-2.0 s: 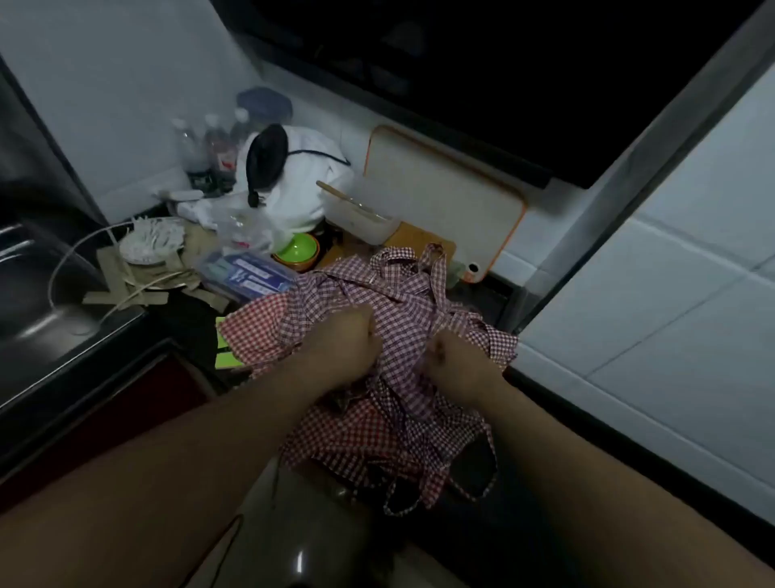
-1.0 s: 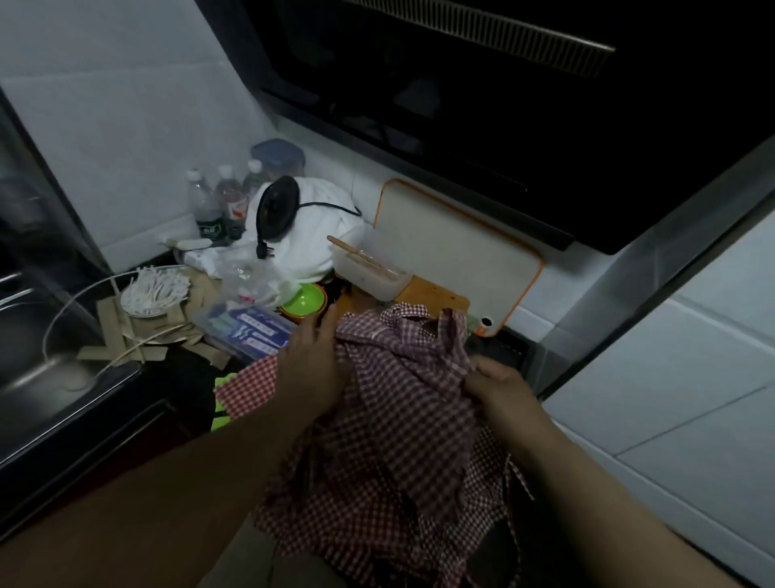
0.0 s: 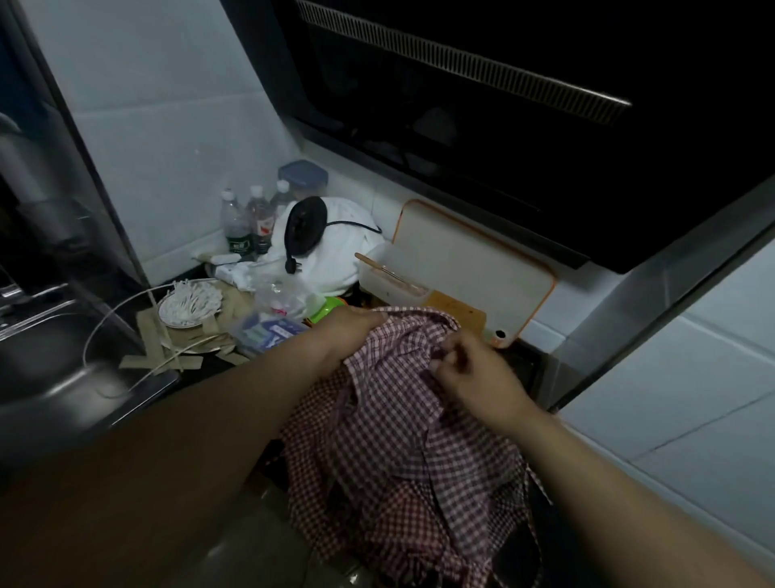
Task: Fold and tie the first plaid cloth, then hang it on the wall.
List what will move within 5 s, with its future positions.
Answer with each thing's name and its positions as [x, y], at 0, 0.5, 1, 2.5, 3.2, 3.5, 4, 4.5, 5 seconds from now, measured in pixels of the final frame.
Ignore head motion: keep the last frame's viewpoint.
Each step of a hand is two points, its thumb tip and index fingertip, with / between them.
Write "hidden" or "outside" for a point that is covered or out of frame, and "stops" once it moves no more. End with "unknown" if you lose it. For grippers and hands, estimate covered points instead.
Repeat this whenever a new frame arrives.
red and white plaid apron: [406, 424] [390, 412] [407, 451] outside hidden hidden hidden hidden hidden
left hand: [387, 314]/[387, 331] [371, 313]/[390, 331] [451, 386]/[436, 376] outside unknown
right hand: [434, 362]/[447, 358] [422, 386]/[435, 402] [418, 363]/[419, 390] outside unknown

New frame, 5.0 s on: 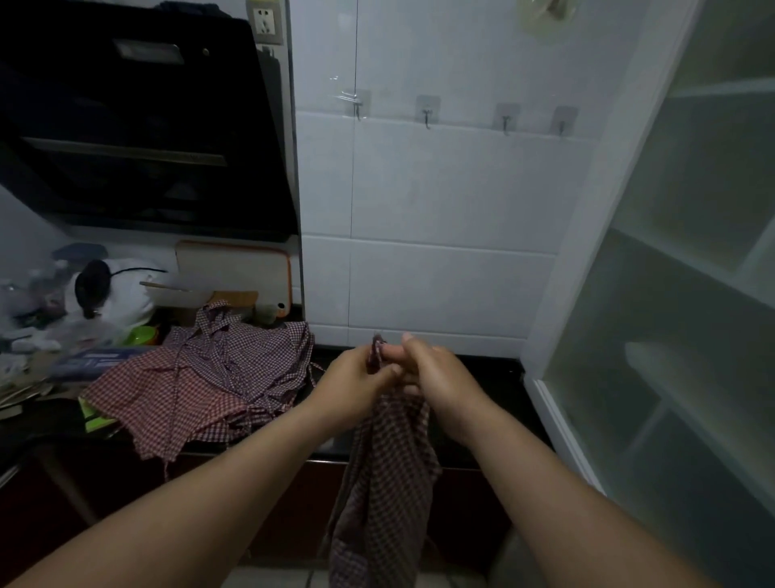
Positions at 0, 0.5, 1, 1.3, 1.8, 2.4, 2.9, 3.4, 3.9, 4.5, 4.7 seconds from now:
red and white plaid apron: [387, 485] [332, 419] [292, 421] [342, 414] [394, 413] [423, 407] [425, 374] [403, 362] [391, 362] [374, 401] [370, 405]
left hand: [398, 368]/[408, 361] [321, 307]/[322, 319] [239, 311]/[252, 321] [256, 316]/[272, 321] [297, 304]/[312, 305] [335, 291]/[347, 296] [388, 272]/[385, 290] [423, 275]/[423, 280] [388, 287]/[394, 293] [327, 306]/[338, 304] [328, 302]/[340, 299]
right hand: [405, 338]/[375, 356] [387, 393]/[384, 361] [401, 386]/[408, 387] [452, 333]/[440, 330] [494, 293]/[492, 279] [515, 294]/[514, 301] [472, 278]/[474, 291] [427, 265]/[410, 278] [422, 310]/[410, 292] [400, 297]/[407, 296] [406, 294]/[413, 292]

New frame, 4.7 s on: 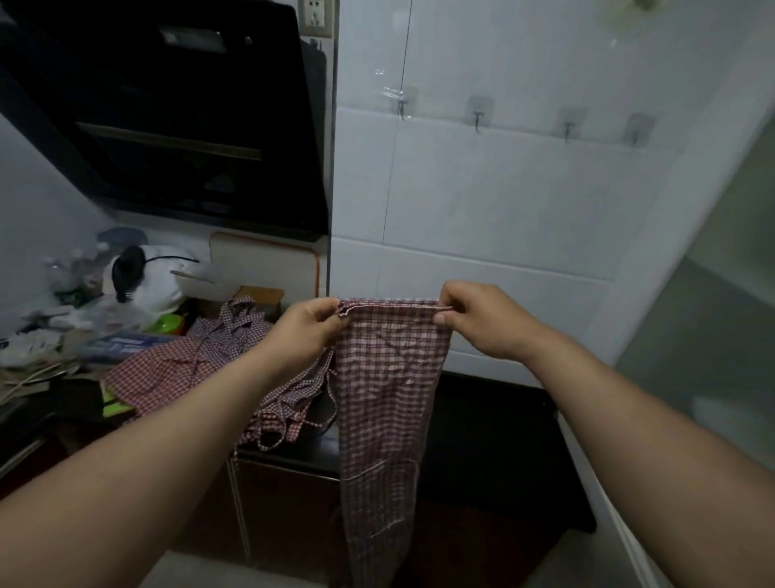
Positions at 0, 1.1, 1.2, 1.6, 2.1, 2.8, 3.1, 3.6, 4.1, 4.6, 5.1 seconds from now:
red and white plaid apron: [383, 443] [379, 438] [379, 435] [395, 407] [412, 394] [432, 380] [445, 415] [451, 419] [428, 402] [426, 405] [416, 413]
left hand: [348, 319]/[362, 316] [387, 379]/[400, 373] [385, 375]/[394, 369] [384, 402]/[394, 396] [371, 405]/[378, 415] [412, 355]/[388, 348] [423, 399]/[408, 392] [441, 420]/[439, 401] [330, 386]/[342, 406] [316, 373]/[314, 375] [382, 435]/[393, 422]
right hand: [437, 318]/[446, 317] [437, 274]/[445, 280] [450, 269]/[452, 272] [477, 241]/[473, 240] [513, 252]/[514, 255] [567, 374]/[568, 382] [555, 405]/[556, 409] [481, 430]/[483, 427] [381, 436]/[386, 421] [412, 444]/[404, 419] [533, 464]/[519, 445]

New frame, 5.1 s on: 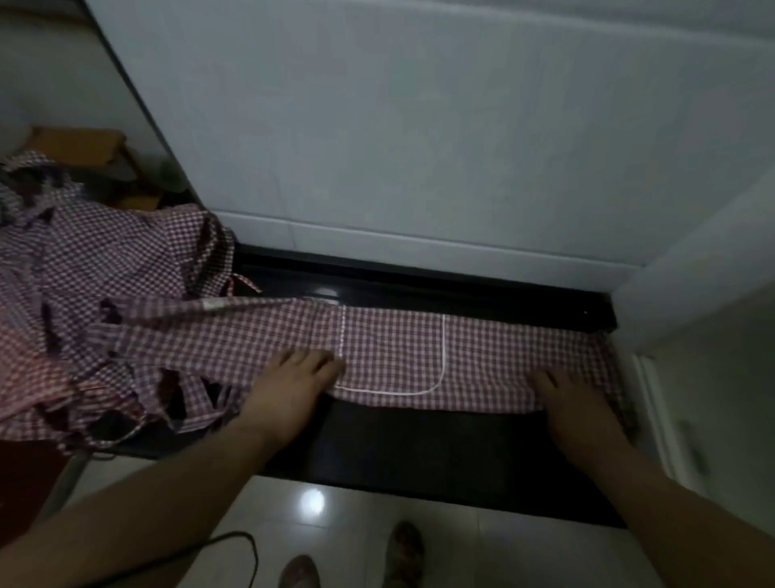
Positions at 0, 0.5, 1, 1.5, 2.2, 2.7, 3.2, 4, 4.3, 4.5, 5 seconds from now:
red and white plaid apron: [375, 352] [411, 368] [407, 359] [401, 354] [356, 339] [315, 333] [322, 325] [356, 338] [379, 346] [381, 349] [369, 338]
left hand: [312, 401]/[335, 370] [339, 308]/[331, 314] [399, 364]/[391, 324] [380, 354]/[378, 317] [213, 378]/[202, 384] [127, 276]/[119, 281] [48, 261]/[38, 268] [323, 359]/[327, 338] [350, 386]/[348, 372] [364, 395]/[367, 367] [213, 388]/[202, 382]
right hand: [558, 424]/[539, 393] [584, 374]/[590, 381] [518, 382]/[527, 351] [517, 369]/[533, 343] [229, 375]/[234, 390] [185, 363]/[167, 366] [264, 353]/[287, 342] [502, 398]/[497, 380] [551, 377]/[547, 379] [534, 381]/[538, 389] [272, 373]/[268, 353]

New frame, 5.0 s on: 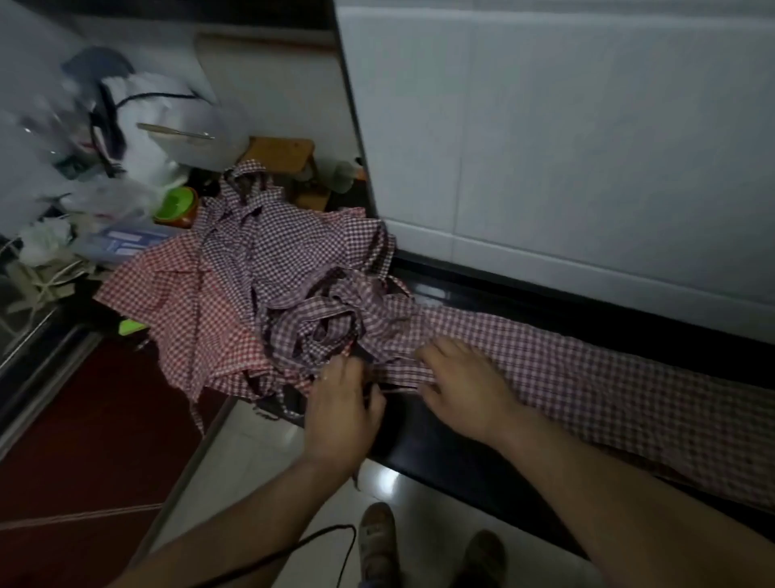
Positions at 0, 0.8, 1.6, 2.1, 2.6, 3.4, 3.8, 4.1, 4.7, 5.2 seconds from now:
red and white plaid apron: [527, 370] [444, 344] [468, 373] [523, 392] [557, 388] [564, 391] [569, 389] [574, 398] [577, 402] [569, 398]
left hand: [373, 389]/[363, 382] [285, 299]/[273, 300] [294, 223]/[296, 226] [353, 219]/[352, 222] [405, 223]/[402, 258] [365, 276]/[359, 268] [393, 243]/[391, 252] [433, 326]/[433, 300] [410, 343]/[404, 332] [385, 348]/[389, 336]
right hand: [423, 385]/[420, 364] [320, 322]/[314, 300] [324, 419]/[379, 402] [385, 384]/[408, 380] [439, 284]/[431, 282] [495, 350]/[495, 349] [459, 316]/[469, 326] [527, 341]/[531, 363] [475, 378]/[472, 353] [448, 350]/[447, 342]

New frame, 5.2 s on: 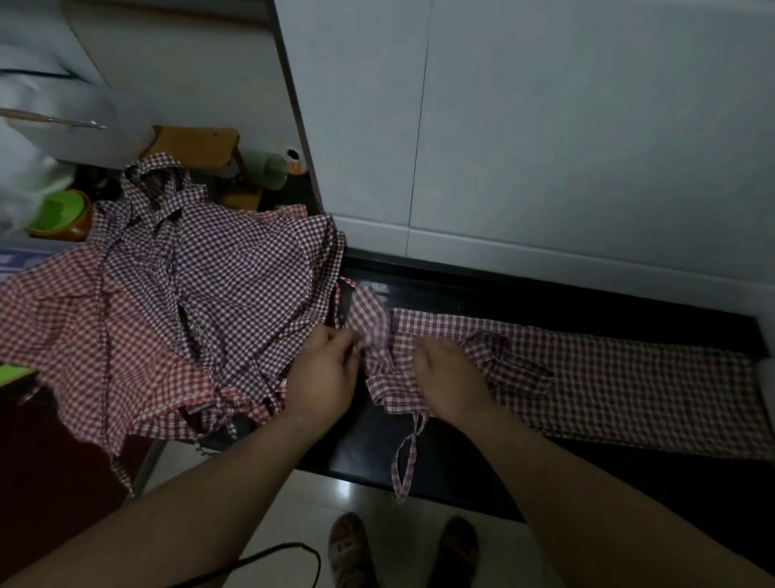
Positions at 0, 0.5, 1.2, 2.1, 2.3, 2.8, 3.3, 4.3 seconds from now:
red and white plaid apron: [545, 382] [543, 386] [570, 390] [580, 390] [565, 386] [589, 390] [604, 396] [588, 389]
left hand: [353, 357]/[355, 342] [362, 347]/[344, 348] [418, 343]/[415, 328] [432, 369]/[421, 376] [438, 338]/[439, 346] [475, 364]/[469, 327] [512, 380]/[515, 333] [518, 381]/[516, 343]
right hand: [421, 349]/[417, 341] [393, 360]/[384, 339] [418, 314]/[396, 327] [470, 378]/[471, 361] [448, 339]/[435, 346] [490, 349]/[477, 354] [524, 363]/[521, 375] [523, 380]/[523, 347]

